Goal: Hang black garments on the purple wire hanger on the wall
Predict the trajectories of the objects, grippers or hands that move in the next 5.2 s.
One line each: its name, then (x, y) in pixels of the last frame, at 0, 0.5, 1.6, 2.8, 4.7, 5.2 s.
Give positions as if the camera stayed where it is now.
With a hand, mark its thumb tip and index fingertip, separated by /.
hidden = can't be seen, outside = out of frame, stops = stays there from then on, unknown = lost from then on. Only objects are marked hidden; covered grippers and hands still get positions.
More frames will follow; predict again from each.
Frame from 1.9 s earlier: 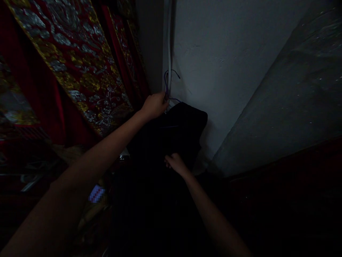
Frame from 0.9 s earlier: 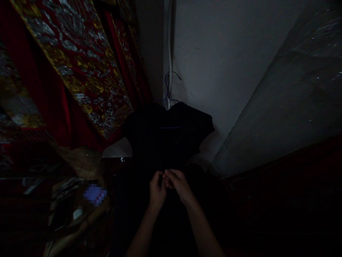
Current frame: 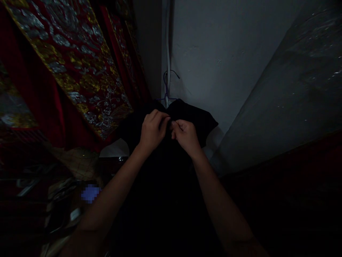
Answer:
black short-sleeved garment: (167, 164) (160, 166) (165, 172) (171, 167) (161, 165) (165, 164)
purple wire hanger: (167, 98) (167, 98) (167, 98) (166, 97) (180, 106) (170, 97)
right hand: (169, 122)/(169, 131) (167, 154)/(166, 163) (174, 123)/(171, 119) (210, 111)/(209, 112) (188, 136)/(197, 115) (186, 132)/(194, 111)

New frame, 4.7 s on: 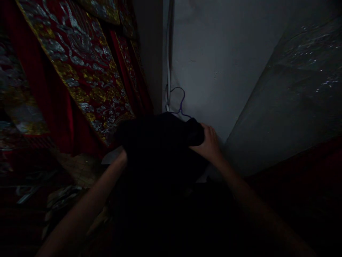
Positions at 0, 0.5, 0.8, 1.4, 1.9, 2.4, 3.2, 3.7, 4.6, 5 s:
black short-sleeved garment: (163, 171) (167, 171) (164, 170) (163, 169) (171, 164) (167, 165) (171, 168) (163, 167) (166, 172) (169, 178)
purple wire hanger: (180, 114) (169, 107) (174, 108) stops
right hand: (188, 142)/(196, 122) (186, 138)/(193, 119) (175, 161)/(173, 164) (173, 169)/(173, 174) (170, 169)/(169, 177) (182, 125)/(181, 130) (173, 132)/(172, 141) (177, 156)/(176, 165) (175, 165)/(174, 174) (177, 165)/(176, 174)

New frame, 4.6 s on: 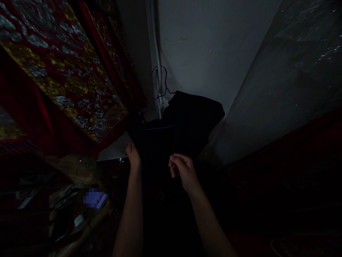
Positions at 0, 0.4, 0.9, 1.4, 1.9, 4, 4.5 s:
black short-sleeved garment: (163, 163) (166, 169) (167, 190) (172, 174) (163, 171) (169, 161) (181, 152)
purple wire hanger: (166, 93) (166, 93) (166, 93) (166, 93) (166, 93) (164, 93) (180, 70)
right hand: (171, 155)/(171, 165) (174, 155)/(173, 164) (157, 172)/(157, 156) (180, 124)/(177, 119) (181, 121)/(176, 113) unknown

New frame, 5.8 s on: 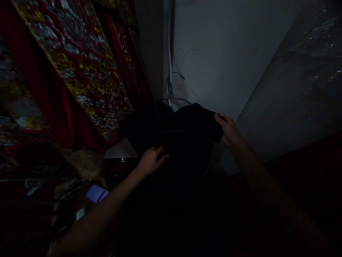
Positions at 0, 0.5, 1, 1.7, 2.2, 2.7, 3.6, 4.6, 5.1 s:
black short-sleeved garment: (174, 168) (170, 161) (170, 160) (168, 161) (173, 163) (165, 161) (174, 192) (165, 175) (175, 165)
left hand: (166, 155)/(164, 152) (170, 172)/(168, 166) (169, 173)/(172, 171) (168, 175)/(170, 173) (167, 140)/(164, 125) (124, 101)/(128, 106) (169, 160)/(172, 151) (147, 116)/(153, 111) (145, 105)/(144, 110)
right hand: (213, 112)/(212, 113) (170, 166)/(173, 168) (171, 166)/(173, 172) (170, 163)/(169, 170) (171, 116)/(171, 124) (171, 135)/(172, 142) (172, 162)/(171, 166) (188, 126)/(188, 128) (217, 103)/(211, 112)

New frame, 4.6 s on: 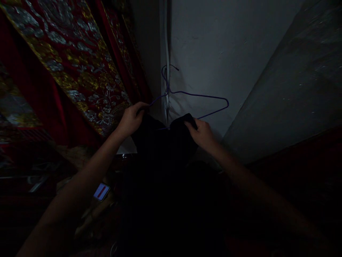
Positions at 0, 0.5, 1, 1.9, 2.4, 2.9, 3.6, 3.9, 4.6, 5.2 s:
black short-sleeved garment: (163, 171) (174, 161) (170, 161) (157, 162) (158, 182) (172, 157) (173, 161) (171, 158) (169, 160) (173, 159)
purple wire hanger: (168, 92) (164, 91) (164, 92) (145, 106) (152, 125) (173, 80) (173, 93) stops
left hand: (143, 112)/(150, 106) (142, 100)/(141, 105) (141, 102)/(143, 102) (148, 98)/(149, 104) (158, 126)/(160, 117) (159, 143)/(166, 132) (168, 158)/(167, 159) (174, 170)/(167, 160) (174, 172)/(176, 176) (170, 125)/(173, 116)
right hand: (186, 121)/(186, 123) (217, 96)/(210, 106) unknown

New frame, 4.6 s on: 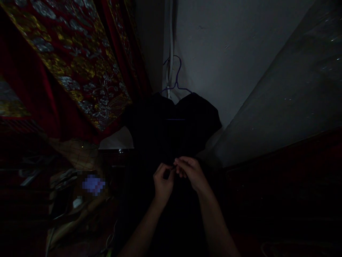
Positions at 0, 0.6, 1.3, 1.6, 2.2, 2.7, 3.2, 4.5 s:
black short-sleeved garment: (168, 157) (174, 156) (167, 153) (171, 158) (171, 188) (174, 170) (164, 166) (164, 168)
left hand: (174, 169)/(175, 173) (172, 120)/(176, 112) (129, 127)/(134, 131) (147, 142)/(147, 143) (168, 147)/(168, 147) (161, 162)/(161, 159) (150, 154)/(149, 160) (150, 106)/(155, 100)
right hand: (176, 156)/(175, 163) (180, 109)/(181, 117) (175, 148)/(173, 154) (194, 148)/(191, 152) (169, 160)/(171, 153) (184, 117)/(182, 117) (178, 111)/(176, 111) (183, 127)/(183, 130)

